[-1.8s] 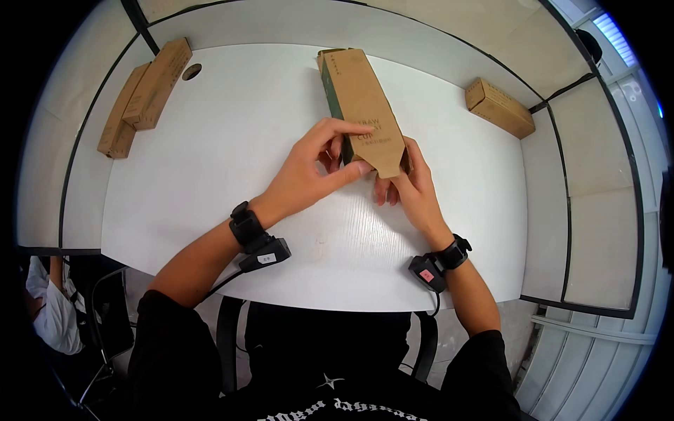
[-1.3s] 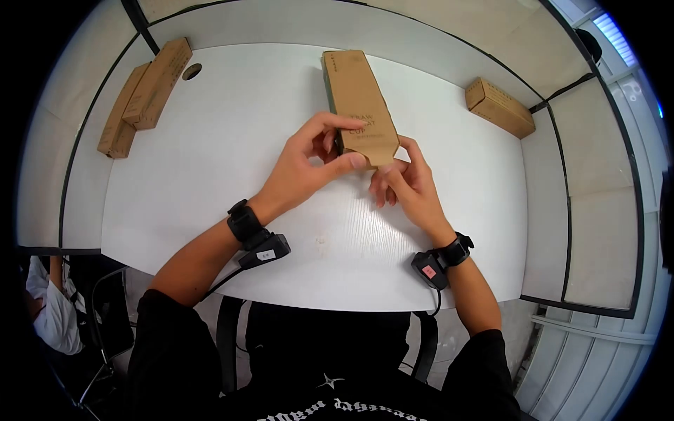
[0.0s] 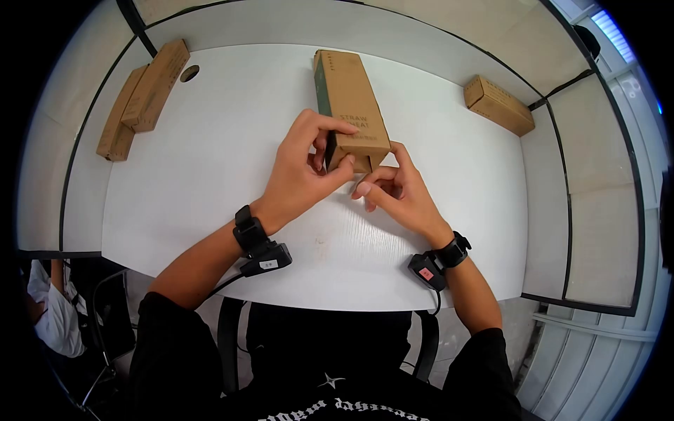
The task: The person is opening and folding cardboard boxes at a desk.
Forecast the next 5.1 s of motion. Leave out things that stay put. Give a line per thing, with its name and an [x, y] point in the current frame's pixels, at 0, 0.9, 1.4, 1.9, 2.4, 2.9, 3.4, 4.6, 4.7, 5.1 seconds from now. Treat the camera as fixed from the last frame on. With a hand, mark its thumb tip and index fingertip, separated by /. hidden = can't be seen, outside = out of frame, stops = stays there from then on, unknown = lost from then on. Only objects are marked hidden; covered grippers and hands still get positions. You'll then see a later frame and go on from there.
long brown cardboard box with a green side: [350, 105] [353, 115] [368, 143] [354, 195] [343, 134] [370, 104] [357, 103] [357, 103] [349, 104] [350, 104]
left hand: [349, 160]/[351, 133] [345, 132]/[329, 108] [361, 176]/[370, 157] [331, 134]/[344, 123] [265, 97]/[272, 82] [321, 131]/[314, 95] [354, 163]/[336, 108] [339, 157]/[358, 136] [341, 160]/[361, 142] [343, 173]/[371, 150]
right hand: [360, 187]/[370, 149] [382, 164]/[379, 155] [392, 152]/[406, 113] [397, 160]/[386, 136] [450, 129]/[443, 120] [382, 164]/[400, 107] [371, 171]/[386, 120] [383, 161]/[386, 150] [385, 161]/[387, 150] [388, 157]/[390, 150]

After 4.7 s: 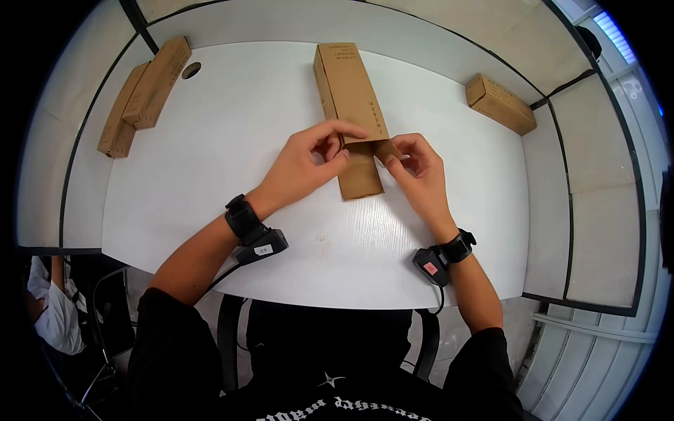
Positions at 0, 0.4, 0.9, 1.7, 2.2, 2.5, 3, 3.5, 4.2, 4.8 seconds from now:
long brown cardboard box with a green side: [352, 100] [352, 100] [369, 100] [372, 101] [387, 110] [388, 110] [395, 111] stops
left hand: [343, 156]/[363, 138] [345, 168]/[374, 146] [346, 157]/[362, 128] [356, 175]/[378, 136] [348, 147]/[365, 119] [354, 156]/[369, 130] [349, 191]/[384, 150] [353, 153]/[357, 121] [348, 139]/[346, 108] [340, 127]/[339, 105]
right hand: [387, 157]/[390, 147] [390, 154]/[392, 147] [383, 159]/[389, 143] [381, 159]/[384, 127] [378, 164]/[381, 139] [378, 165]/[381, 140] [384, 160]/[389, 135] [381, 163]/[385, 136] [377, 165]/[378, 140] [370, 175]/[366, 145]

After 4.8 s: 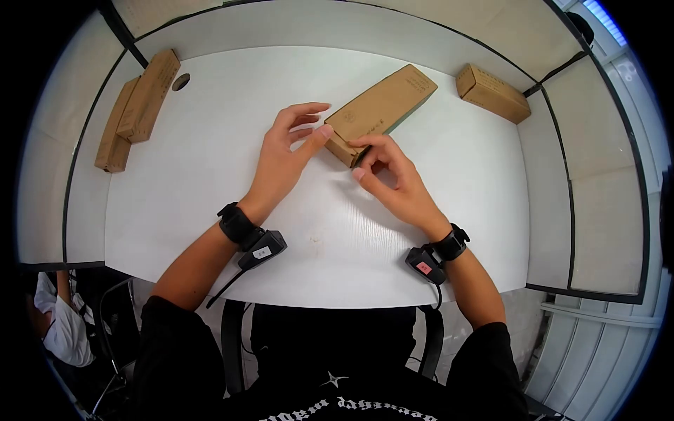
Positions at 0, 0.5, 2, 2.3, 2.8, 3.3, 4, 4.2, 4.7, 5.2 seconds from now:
long brown cardboard box with a green side: [380, 111] [377, 103] [378, 117] [379, 120] [379, 116] [374, 131] [372, 133] [374, 130] [378, 127] [363, 123]
left hand: [325, 128]/[323, 106] [339, 153]/[350, 123] [338, 147]/[341, 119] [339, 150]/[333, 120] [340, 150]/[334, 109] [333, 145]/[339, 118] [334, 148]/[337, 121] [337, 150]/[339, 122] [316, 126]/[325, 113] [301, 114]/[316, 101]
right hand: [357, 174]/[352, 144] [364, 159]/[382, 115] [448, 113]/[461, 96] [436, 114]/[443, 96] [428, 116]/[437, 97] [433, 117]/[435, 105] [435, 112]/[445, 99] [436, 97]/[446, 86] [446, 107]/[440, 100] [439, 105]/[426, 104]

